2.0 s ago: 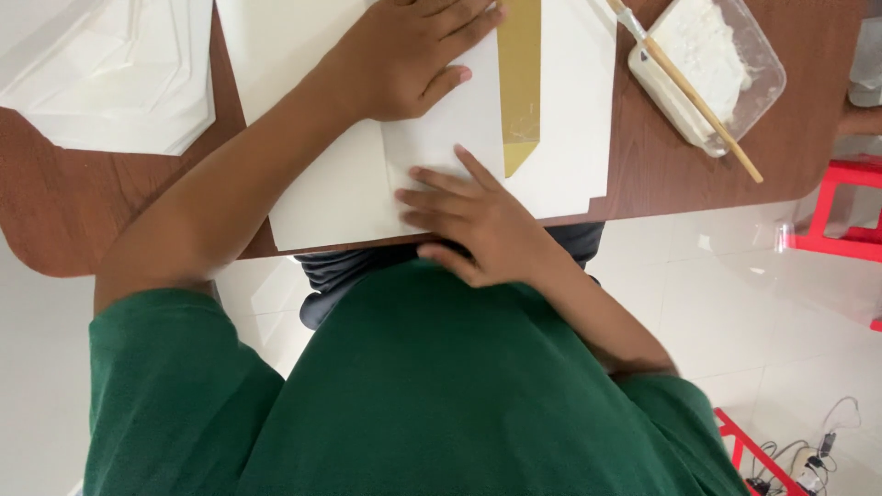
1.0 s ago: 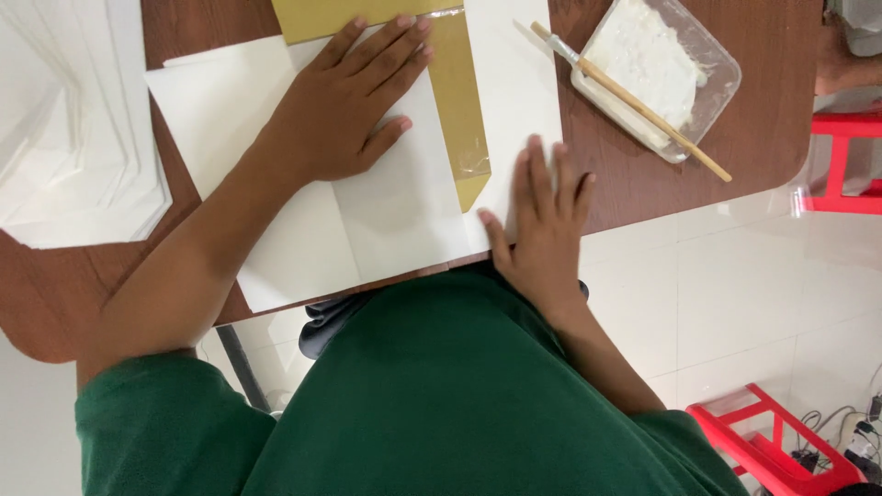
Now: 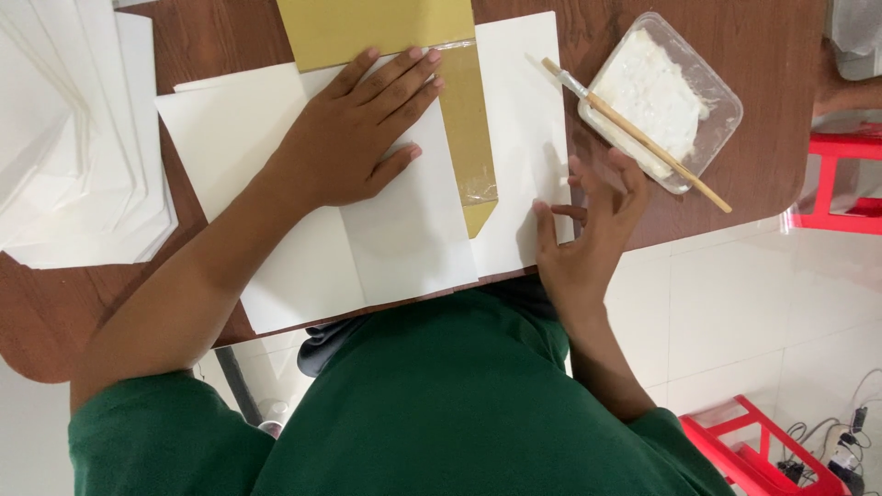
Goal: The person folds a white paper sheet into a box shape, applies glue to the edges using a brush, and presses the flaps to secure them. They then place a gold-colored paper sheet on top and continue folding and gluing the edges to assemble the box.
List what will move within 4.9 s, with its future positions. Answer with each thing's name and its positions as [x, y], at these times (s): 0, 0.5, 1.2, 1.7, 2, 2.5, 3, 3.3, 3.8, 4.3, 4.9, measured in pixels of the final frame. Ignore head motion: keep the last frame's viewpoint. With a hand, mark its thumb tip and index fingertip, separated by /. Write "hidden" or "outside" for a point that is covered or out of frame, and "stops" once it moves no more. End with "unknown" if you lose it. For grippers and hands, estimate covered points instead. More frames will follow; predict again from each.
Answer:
white paper sheet with folded flaps: [438, 175] [438, 175] [407, 180] [419, 172] [418, 176] [417, 181] [412, 178] [404, 179] [404, 179] [406, 181] [416, 178]
left hand: [420, 145]/[439, 80] [419, 146]/[438, 79] [422, 155]/[416, 79] [439, 187]/[454, 140] [466, 236]/[493, 186] [473, 247]/[486, 197] [416, 217]/[416, 131] [424, 222]/[427, 117] [416, 212]/[415, 99] [423, 186]/[411, 85] [449, 234]/[470, 166]
right hand: [542, 199]/[573, 162] [528, 197]/[553, 168] [438, 179]/[458, 202] [508, 166]/[523, 165] [513, 155]/[519, 173] [524, 145]/[538, 177] [504, 162]/[515, 186] [450, 161]/[467, 177] [437, 171]/[449, 186] [453, 171]/[465, 190] [517, 135]/[530, 146]

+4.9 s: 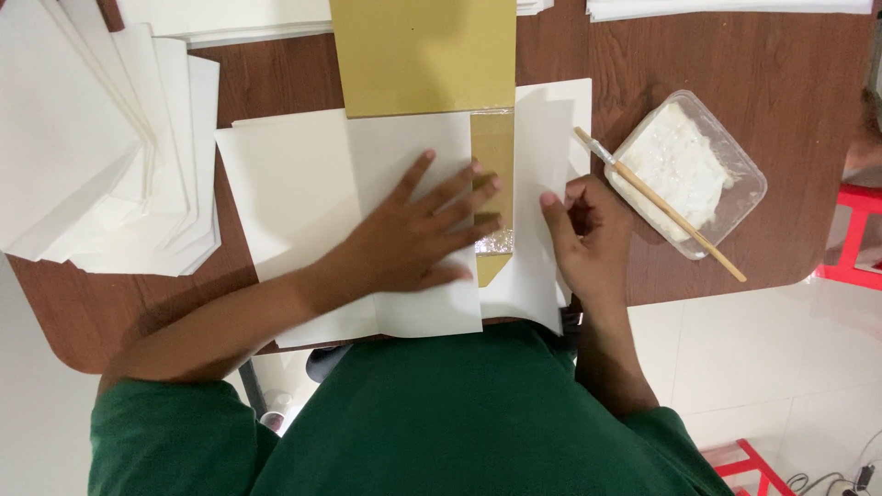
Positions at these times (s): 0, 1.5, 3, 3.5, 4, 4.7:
left hand: [472, 278]/[500, 218] [444, 205]/[462, 160] [448, 187]/[472, 141] unknown
right hand: [548, 195]/[559, 205] [486, 193]/[494, 210] [463, 220]/[464, 178] [465, 332]/[441, 295] [502, 231]/[505, 186] [469, 225]/[438, 180]

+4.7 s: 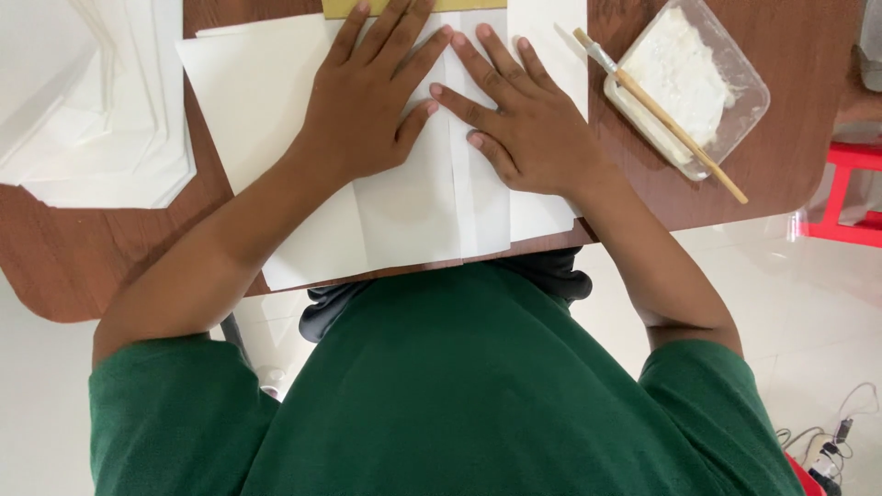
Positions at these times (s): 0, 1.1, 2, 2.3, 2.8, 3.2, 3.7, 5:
left hand: [437, 92]/[448, 28] [446, 116]/[443, 71] [435, 122]/[428, 40] [441, 120]/[432, 36] [441, 120]/[434, 39] [438, 122]/[438, 35] [428, 96]/[440, 26] [441, 116]/[411, 37]
right hand: [468, 136]/[433, 87] [449, 117]/[516, 84] [480, 88]/[488, 101] [466, 90]/[475, 106] [463, 91]/[476, 108] [455, 92]/[476, 109] [497, 184]/[491, 148] [545, 191]/[530, 162]

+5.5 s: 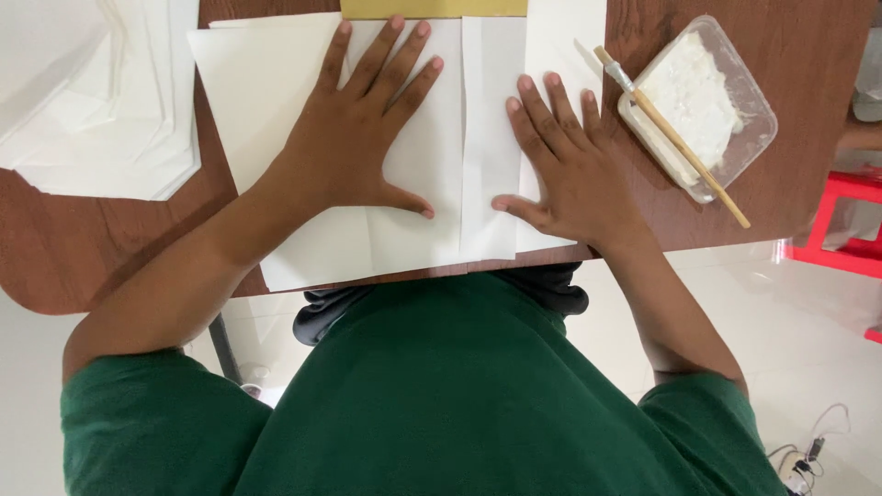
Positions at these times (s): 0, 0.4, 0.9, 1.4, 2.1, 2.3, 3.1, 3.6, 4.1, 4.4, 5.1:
white paper sheet with folded flaps: [438, 145] [440, 147] [440, 152] [443, 147] [441, 148] [441, 146] [440, 156] [454, 156] stops
wooden-handled glue brush: [671, 136] [671, 136] [671, 136] [671, 136] [671, 136] [671, 136] [671, 136] [671, 136] [671, 136] [708, 131] outside
left hand: [439, 222]/[442, 60] [437, 225]/[457, 68] [461, 128]/[473, 39] [454, 112]/[467, 46] [450, 112]/[459, 48] [452, 110]/[456, 47] [427, 92]/[451, 27] [445, 112]/[463, 54] [451, 136]/[470, 70] [450, 135]/[474, 69] [630, 163]/[748, 30]
right hand: [492, 205]/[512, 103] [481, 220]/[468, 111] [484, 237]/[453, 141] [508, 330]/[465, 266] [493, 111]/[484, 46] [479, 126]/[469, 59] [443, 270]/[444, 229] [541, 197]/[556, 143] [680, 151]/[711, 124] [724, 136]/[722, 141] outside

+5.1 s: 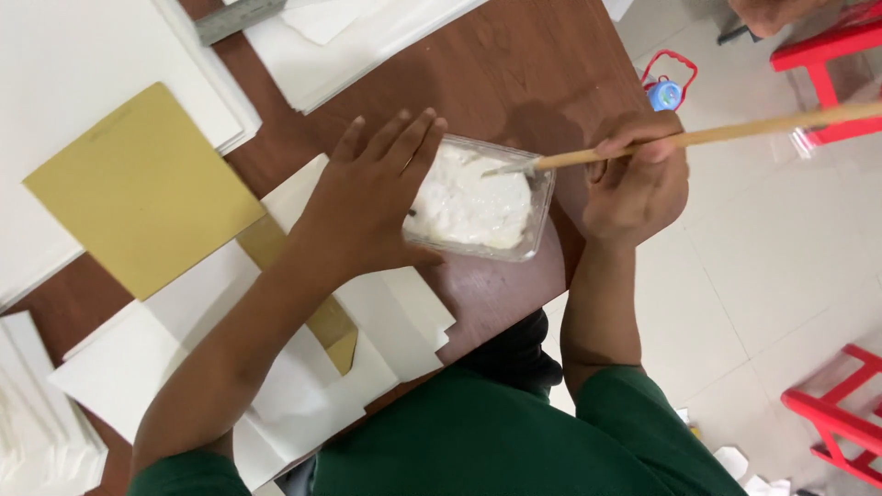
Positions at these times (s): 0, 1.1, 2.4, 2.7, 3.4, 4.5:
wooden-handled glue brush: [689, 138] [605, 129] [632, 137] [565, 169] [370, 260] [349, 226]
left hand: [439, 260]/[439, 127] [435, 268]/[438, 131] outside/[97, 238] [187, 324]/[129, 290] [290, 349]/[214, 255] [292, 373]/[205, 258]
right hand: [661, 142]/[601, 148] [564, 162]/[535, 189] [651, 136]/[628, 149] [594, 189]/[588, 180] [277, 298]/[285, 281] [255, 275]/[294, 278]

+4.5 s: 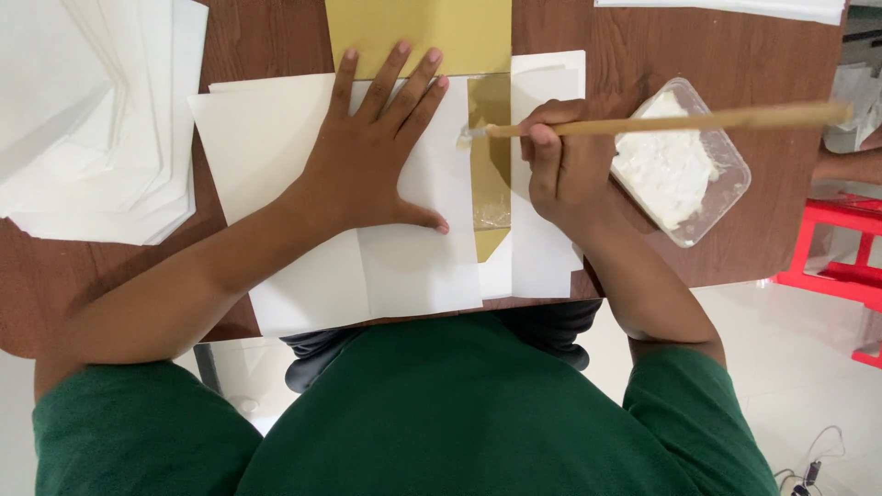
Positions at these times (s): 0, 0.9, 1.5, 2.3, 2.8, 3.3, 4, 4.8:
wooden-handled glue brush: [641, 125] [618, 79] [585, 171] [640, 81] [591, 185] [647, 81] [615, 165] [625, 164]
right hand: [540, 119]/[524, 146] [550, 105]/[533, 124] [525, 126]/[505, 132] [551, 107]/[531, 124] [537, 139]/[521, 122] [565, 126]/[536, 151] [552, 128]/[527, 112] [524, 174]/[524, 197]

